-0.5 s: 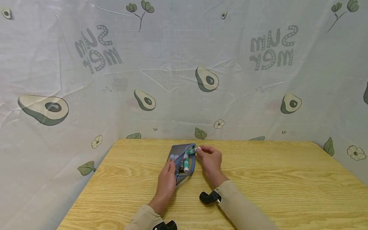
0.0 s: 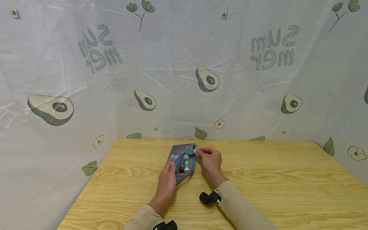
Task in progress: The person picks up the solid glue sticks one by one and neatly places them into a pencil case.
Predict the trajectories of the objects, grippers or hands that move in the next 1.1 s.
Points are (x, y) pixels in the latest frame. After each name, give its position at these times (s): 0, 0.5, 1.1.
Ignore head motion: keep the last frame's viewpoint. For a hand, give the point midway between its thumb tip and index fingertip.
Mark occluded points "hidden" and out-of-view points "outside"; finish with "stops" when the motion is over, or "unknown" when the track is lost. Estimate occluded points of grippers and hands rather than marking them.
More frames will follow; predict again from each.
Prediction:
green and white glue stick: (191, 151) (186, 152) (182, 151)

